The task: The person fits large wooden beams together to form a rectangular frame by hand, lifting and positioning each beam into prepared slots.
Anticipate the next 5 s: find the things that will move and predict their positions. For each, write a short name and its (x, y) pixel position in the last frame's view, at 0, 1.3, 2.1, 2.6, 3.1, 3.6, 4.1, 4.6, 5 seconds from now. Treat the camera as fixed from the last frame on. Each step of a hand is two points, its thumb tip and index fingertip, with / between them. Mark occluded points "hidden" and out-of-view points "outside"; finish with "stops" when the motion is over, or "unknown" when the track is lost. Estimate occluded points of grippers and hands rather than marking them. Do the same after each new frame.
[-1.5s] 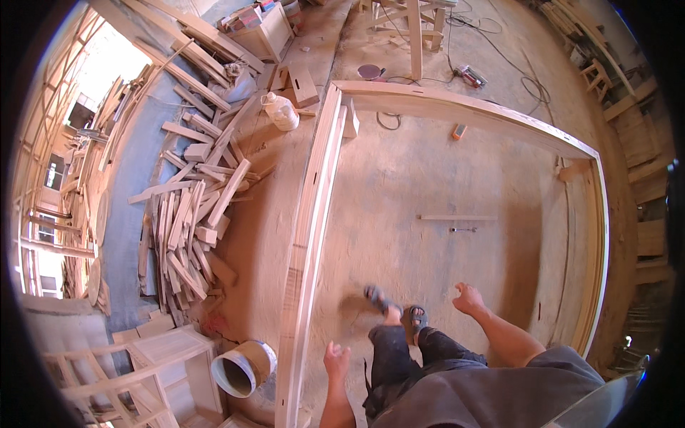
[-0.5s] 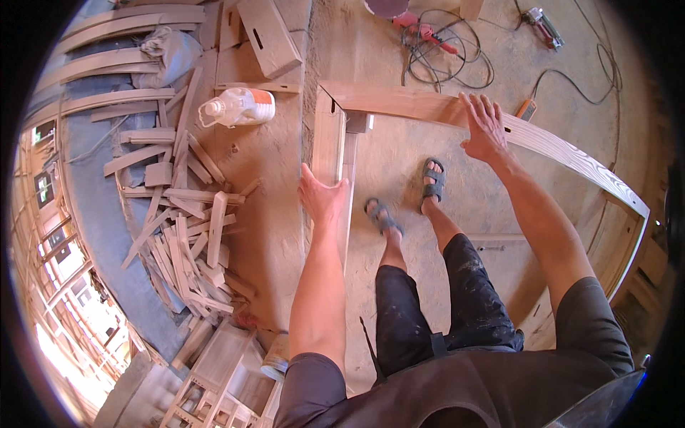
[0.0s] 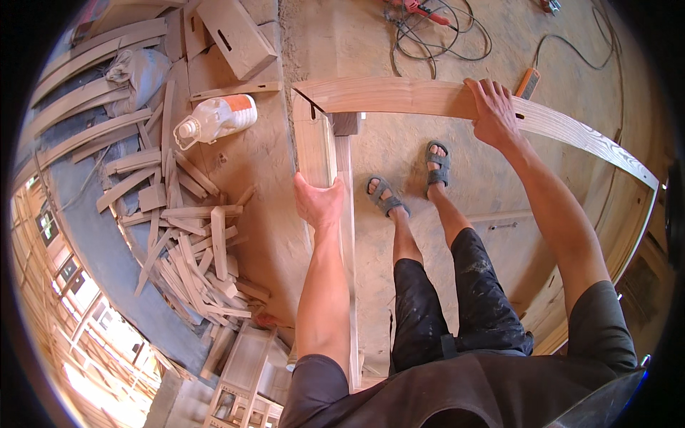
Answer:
large rectangular wooden frame: (417, 96) (409, 98) (539, 79) (539, 79) (539, 79) (637, 164) stops
left hand: (336, 178)/(298, 173) (338, 180)/(307, 177) (346, 214)/(322, 186) (545, 240)/(551, 207) (621, 203)/(626, 181) (638, 176)/(644, 157) (637, 173)/(641, 160) stops
right hand: (482, 116)/(469, 82) (486, 116)/(472, 86) (514, 284)/(521, 276) (526, 313)/(529, 308) (603, 284)/(607, 281) (628, 233)/(637, 229) stops

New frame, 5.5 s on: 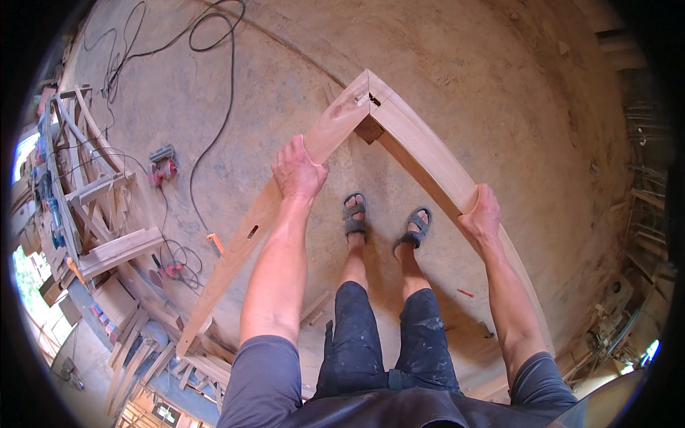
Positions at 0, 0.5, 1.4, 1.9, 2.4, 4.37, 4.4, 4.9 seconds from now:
large rectangular wooden frame: (366, 94) (365, 96) (365, 97) (366, 99) (255, 220) (182, 342) stops
left hand: (320, 163)/(301, 140) (320, 164)/(301, 140) (320, 168)/(299, 144) (321, 172)/(299, 139) (332, 313)/(308, 307) (206, 356)/(201, 358) stops
right hand: (468, 211)/(476, 189) (468, 211)/(473, 191) (469, 209)/(475, 192) (470, 207)/(481, 183) (473, 214)/(480, 181) (193, 331)/(179, 325) stops

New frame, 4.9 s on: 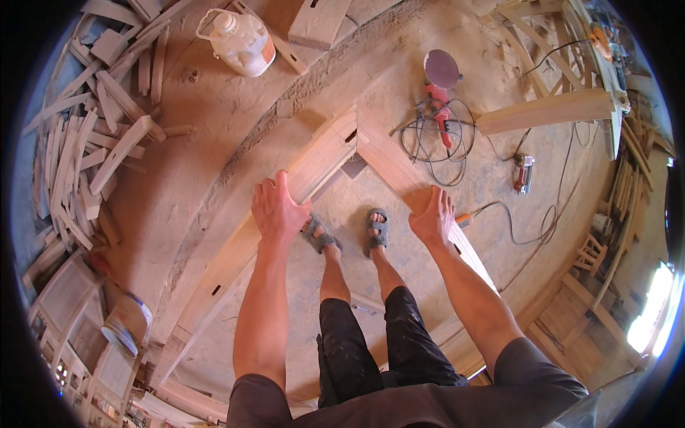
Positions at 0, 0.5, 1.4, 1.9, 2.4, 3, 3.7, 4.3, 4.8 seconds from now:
large rectangular wooden frame: (359, 131) (360, 135) (266, 227) (182, 353) (182, 353) (182, 353) (158, 354) (163, 360) (162, 369)
left hand: (303, 200)/(283, 175) (307, 204)/(286, 179) (312, 204)/(296, 174) (294, 347)/(275, 339) (306, 396)/(301, 393) (250, 403)/(251, 402) (179, 391)/(175, 392) stops
right hand: (417, 212)/(431, 188) (403, 207)/(426, 182) (383, 160)/(408, 132) (378, 154)/(389, 121) (246, 308)/(236, 293) (169, 373)/(156, 367) (161, 373)/(150, 369) (163, 374)/(152, 371) (158, 378)/(152, 376)

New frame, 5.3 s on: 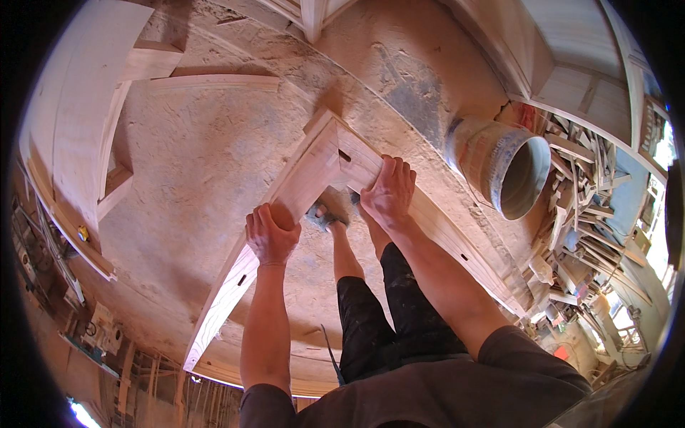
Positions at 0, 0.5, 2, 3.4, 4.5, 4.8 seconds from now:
large rectangular wooden frame: (336, 146) (305, 172) (190, 375) stops
left hand: (292, 221)/(270, 205) (301, 220)/(275, 196) (274, 374)/(271, 374) (210, 362)/(208, 365) stops
right hand: (376, 179)/(383, 158) (380, 165)/(384, 159) (203, 355)/(185, 351) (196, 349)/(185, 348) stops

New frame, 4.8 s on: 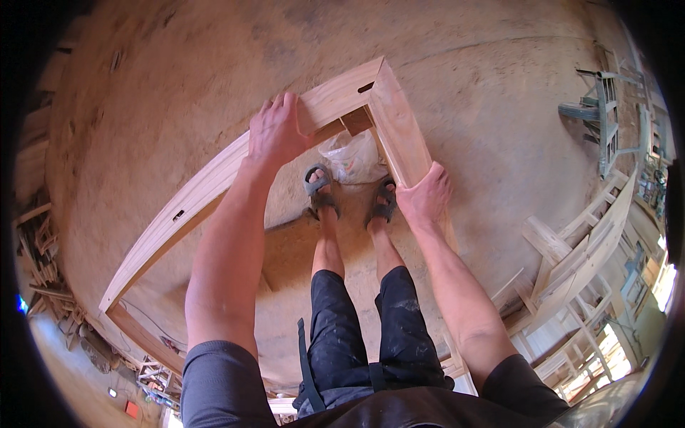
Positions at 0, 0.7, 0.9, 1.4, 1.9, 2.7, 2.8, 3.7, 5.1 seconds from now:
large rectangular wooden frame: (372, 86) (372, 88) (372, 87) (372, 88) (372, 88) (364, 99) (361, 101) (366, 111) (357, 91)
right hand: (408, 182)/(431, 165) (406, 182)/(431, 166) (406, 182)/(431, 166) (405, 183)/(431, 166) (402, 183)/(435, 163) (378, 140)/(406, 121) (377, 142)/(407, 121) (379, 146)/(411, 118) (419, 198)/(437, 179)

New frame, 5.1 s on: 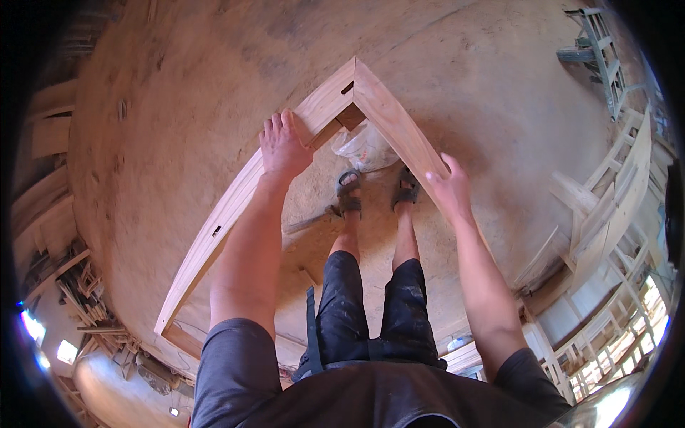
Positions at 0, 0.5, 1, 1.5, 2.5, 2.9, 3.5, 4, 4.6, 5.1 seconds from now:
large rectangular wooden frame: (354, 86) (357, 80) (361, 70) (361, 70) (361, 70) (361, 70) (511, 328) stops
left hand: (307, 143)/(288, 114) (304, 140)/(291, 110) (301, 194)/(300, 168) (321, 217)/(320, 190) (469, 313)/(485, 307) (501, 315)/(516, 306) (505, 319)/(515, 313) stops
right hand: (428, 174)/(443, 153) (432, 190)/(449, 166) (432, 208)/(450, 187) (399, 297)/(410, 285) (420, 348)/(423, 342) (462, 350)/(465, 348) (474, 348)/(483, 349) (475, 349)/(481, 349) (476, 349)/(481, 349) (495, 341)/(494, 340)

